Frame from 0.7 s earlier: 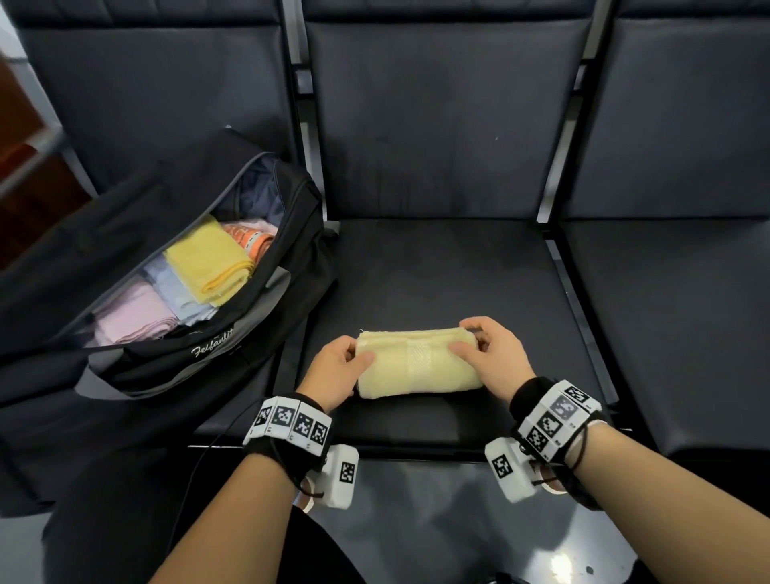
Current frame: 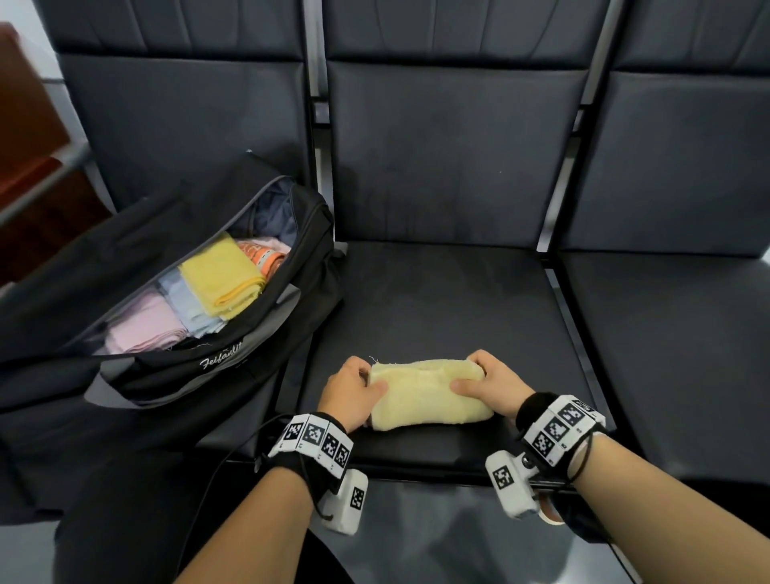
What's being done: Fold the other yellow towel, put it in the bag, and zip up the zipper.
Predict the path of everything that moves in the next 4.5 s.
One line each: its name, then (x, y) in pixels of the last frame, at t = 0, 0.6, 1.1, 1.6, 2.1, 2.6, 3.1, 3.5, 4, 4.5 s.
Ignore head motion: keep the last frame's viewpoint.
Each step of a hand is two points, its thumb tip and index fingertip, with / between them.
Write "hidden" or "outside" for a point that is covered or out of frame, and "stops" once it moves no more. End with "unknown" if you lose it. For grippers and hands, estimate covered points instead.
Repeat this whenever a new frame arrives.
pale yellow towel: (428, 393) (412, 412) (319, 352) (59, 202) outside (4, 255) outside stops
black duffel bag: (168, 325) (168, 325) (168, 325) (151, 316) (141, 300) (147, 301) (153, 307) (148, 308) (153, 319) (108, 311)
left hand: (382, 383)/(374, 379) (426, 393)/(424, 362) (373, 345)/(368, 315) (147, 298)/(160, 292) (57, 257)/(53, 229) (90, 290)/(96, 267) (25, 358)/(36, 341) outside outside outside
right hand: (451, 386)/(465, 376) (417, 379)/(404, 316) (370, 366)/(369, 334) (219, 270)/(224, 243) (137, 285)/(161, 274) (168, 334)/(142, 308) (87, 378)/(98, 360) (86, 356)/(85, 339) (156, 378)/(143, 371) (19, 376)/(1, 317)

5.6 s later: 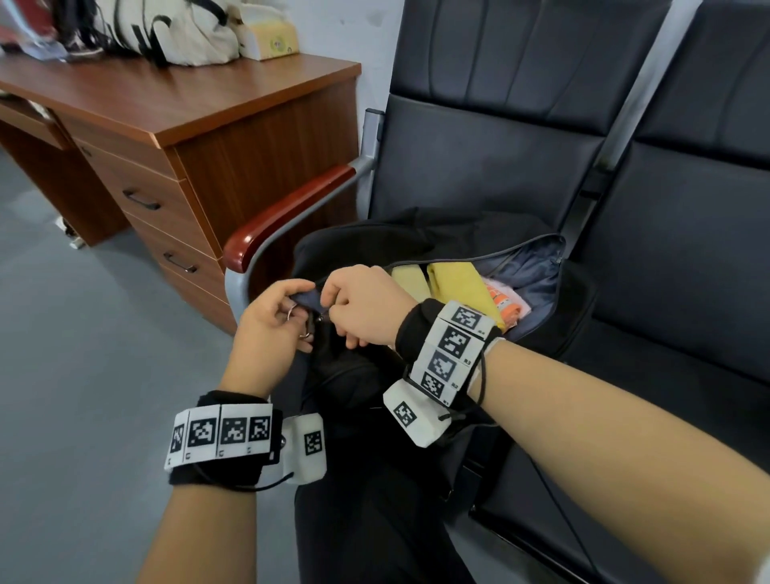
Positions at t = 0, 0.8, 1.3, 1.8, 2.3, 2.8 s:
black duffel bag: (439, 319) (419, 331) (430, 330) (424, 334) (444, 324) (449, 329)
left hand: (298, 315)/(311, 286) (313, 301)/(315, 277) (390, 307)/(389, 303) (480, 305)/(475, 286) (496, 270)/(493, 274) (495, 266)/(492, 270)
right hand: (341, 307)/(325, 309) (436, 296)/(426, 300) (485, 295)/(478, 300) (558, 275)/(552, 277) (599, 253)/(593, 252) (593, 281)/(585, 280)

